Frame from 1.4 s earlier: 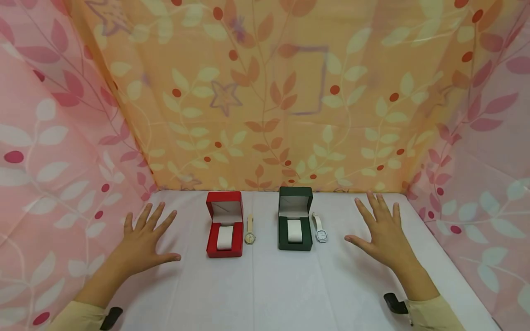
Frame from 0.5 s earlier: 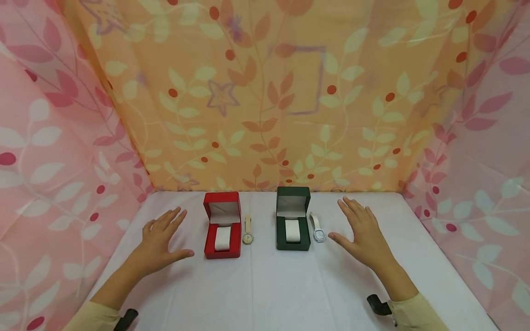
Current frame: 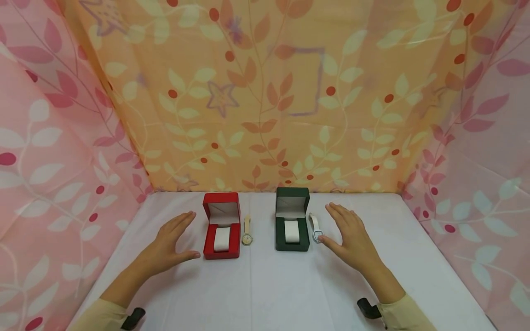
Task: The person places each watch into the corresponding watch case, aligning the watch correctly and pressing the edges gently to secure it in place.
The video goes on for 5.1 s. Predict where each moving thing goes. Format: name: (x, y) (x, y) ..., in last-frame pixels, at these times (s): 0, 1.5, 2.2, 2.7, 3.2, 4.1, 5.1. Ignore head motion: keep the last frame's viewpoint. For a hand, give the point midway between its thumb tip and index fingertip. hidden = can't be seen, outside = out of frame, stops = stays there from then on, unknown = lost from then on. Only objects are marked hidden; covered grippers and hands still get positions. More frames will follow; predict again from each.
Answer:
left hand: (196, 236) (212, 237) (214, 239) (216, 238) (218, 240) stops
right hand: (322, 225) (286, 232) (269, 234) (258, 233) (252, 235) (247, 238) (245, 239)

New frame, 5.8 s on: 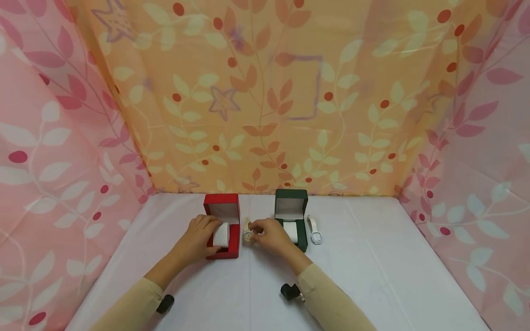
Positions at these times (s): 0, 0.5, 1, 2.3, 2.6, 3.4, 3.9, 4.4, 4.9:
cream-strap watch with round face: (248, 236) (257, 234) (268, 235) (287, 241) (288, 241) (283, 249) (276, 253) (275, 248) (271, 242)
white watch cushion: (221, 235) (220, 233) (223, 231) (243, 240) (248, 242) (261, 254) (265, 254) (267, 256) (265, 251)
left hand: (220, 237) (218, 235) (220, 234) (241, 243) (245, 246) (261, 258) (264, 258) (267, 257) (264, 251)
right hand: (248, 235) (257, 233) (267, 235) (288, 241) (290, 241) (284, 249) (277, 252) (278, 250) (275, 253)

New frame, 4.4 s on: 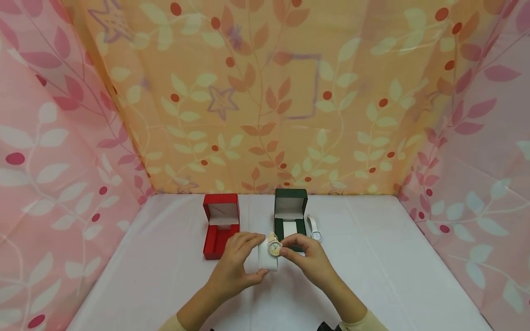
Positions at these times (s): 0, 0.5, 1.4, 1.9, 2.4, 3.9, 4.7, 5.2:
cream-strap watch with round face: (275, 248) (271, 242) (270, 235) (270, 236) (268, 236) (273, 249) (273, 250) (274, 254)
white watch cushion: (267, 256) (265, 251) (264, 244) (264, 244) (262, 244) (270, 251) stops
left hand: (267, 258) (264, 251) (260, 247) (259, 247) (259, 248) (263, 255) (264, 255) (266, 258)

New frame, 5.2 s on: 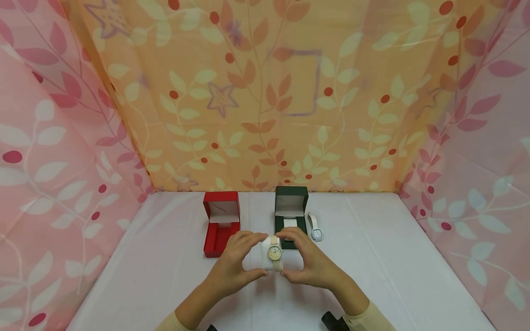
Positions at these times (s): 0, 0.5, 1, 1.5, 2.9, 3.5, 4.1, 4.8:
cream-strap watch with round face: (274, 253) (275, 253) (272, 252) (271, 249) (271, 251) (269, 250) (268, 248) (262, 245)
white watch cushion: (272, 254) (273, 255) (272, 253) (269, 250) (270, 251) (269, 249) (268, 247) (262, 245)
left hand: (267, 257) (269, 257) (268, 256) (266, 253) (265, 253) (264, 252) (262, 250) (255, 247)
right hand: (278, 256) (278, 257) (276, 254) (271, 251) (271, 253) (275, 249) (274, 248) (268, 246)

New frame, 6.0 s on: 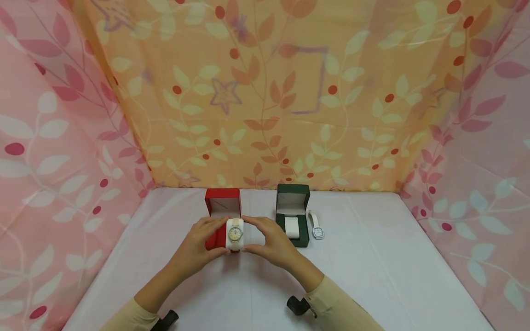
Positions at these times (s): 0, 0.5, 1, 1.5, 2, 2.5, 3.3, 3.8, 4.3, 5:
cream-strap watch with round face: (235, 234) (227, 230) (224, 226) (223, 224) (222, 225) (221, 226) stops
white watch cushion: (235, 234) (227, 231) (224, 228) (223, 226) (222, 226) (222, 228) stops
left hand: (228, 237) (220, 233) (216, 230) (216, 226) (216, 227) (216, 228) (217, 230) stops
right hand: (240, 234) (233, 230) (229, 227) (227, 225) (227, 226) (226, 228) stops

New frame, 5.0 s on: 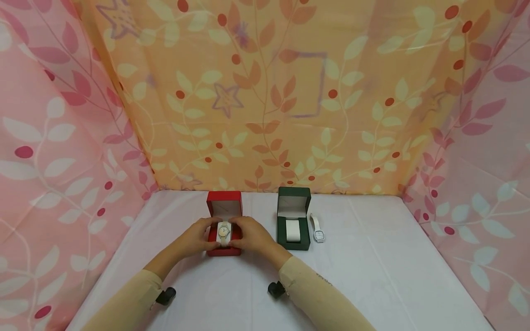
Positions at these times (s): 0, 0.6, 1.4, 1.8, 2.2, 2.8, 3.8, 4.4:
left hand: (220, 234) (220, 235) (220, 235) (219, 234) (213, 231) (200, 219) (207, 199) (208, 199)
right hand: (227, 234) (227, 234) (227, 234) (227, 233) (232, 228) (243, 212) (239, 198) (237, 199)

